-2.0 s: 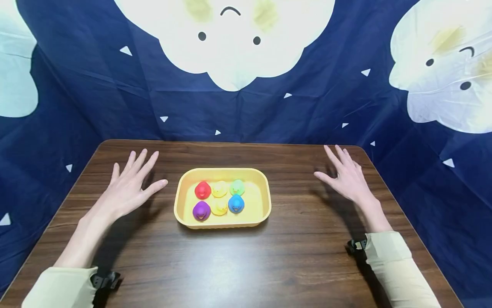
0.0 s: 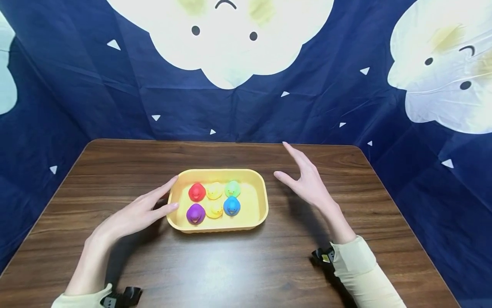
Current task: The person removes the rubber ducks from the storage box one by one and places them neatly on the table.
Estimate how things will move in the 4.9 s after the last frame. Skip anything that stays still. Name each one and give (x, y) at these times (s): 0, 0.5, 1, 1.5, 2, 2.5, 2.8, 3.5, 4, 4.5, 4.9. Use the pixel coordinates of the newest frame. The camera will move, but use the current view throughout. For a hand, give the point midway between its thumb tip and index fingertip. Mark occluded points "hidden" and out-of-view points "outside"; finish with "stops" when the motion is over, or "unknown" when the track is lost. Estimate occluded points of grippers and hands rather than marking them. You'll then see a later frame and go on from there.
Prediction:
right hand: (272, 159) (251, 166) (238, 174) (227, 179) (225, 183) (222, 188) (221, 190) (222, 191) (222, 191) (223, 186) (225, 185)

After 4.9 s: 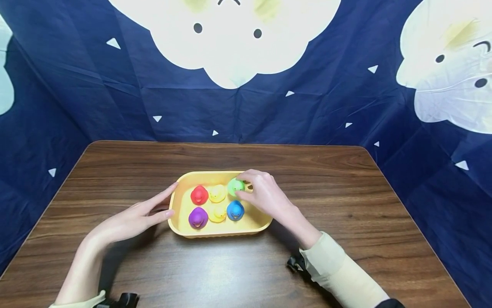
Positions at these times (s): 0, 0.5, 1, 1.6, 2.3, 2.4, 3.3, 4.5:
green rubber duck: (236, 187) (241, 182) (252, 179) (267, 176) (284, 179) (286, 179) (293, 183) (292, 190)
right hand: (228, 187) (235, 183) (248, 179) (263, 176) (280, 178) (282, 179) (290, 183) (289, 190)

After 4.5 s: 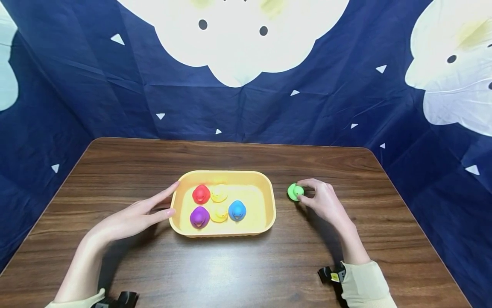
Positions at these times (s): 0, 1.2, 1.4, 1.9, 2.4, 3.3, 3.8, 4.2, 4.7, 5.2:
right hand: (292, 191) (289, 190) (289, 189) (288, 185) (290, 177) (280, 173) (269, 175) (258, 176) (245, 183) (233, 194)

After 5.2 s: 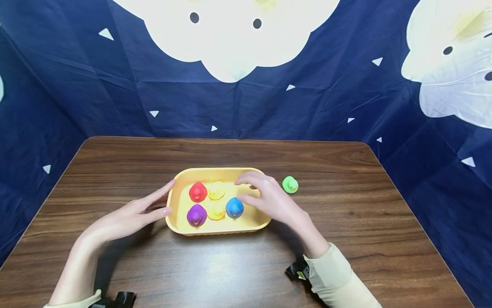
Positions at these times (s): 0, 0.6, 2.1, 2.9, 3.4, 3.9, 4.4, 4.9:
blue rubber duck: (234, 208) (234, 208) (235, 207) (236, 202) (238, 196) (245, 191) (258, 185) (274, 180)
right hand: (230, 192) (225, 203) (226, 211) (227, 207) (231, 201) (237, 196) (251, 191) (268, 185)

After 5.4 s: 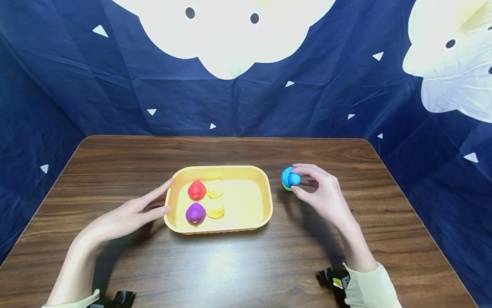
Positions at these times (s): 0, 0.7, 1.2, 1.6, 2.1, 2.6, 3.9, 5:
blue rubber duck: (291, 177) (302, 175) (309, 175) (310, 176) (310, 176) (308, 178) (308, 184) (308, 186)
right hand: (286, 181) (297, 177) (305, 176) (305, 175) (305, 175) (303, 177) (304, 183) (304, 185)

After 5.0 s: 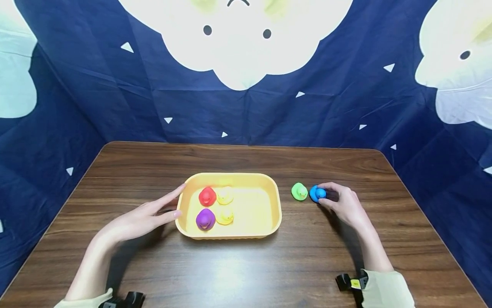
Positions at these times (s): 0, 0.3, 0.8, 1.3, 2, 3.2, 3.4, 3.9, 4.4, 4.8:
right hand: (313, 193) (314, 193) (314, 191) (320, 183) (310, 164) (260, 172) (254, 174) (238, 181) (226, 191) (219, 199)

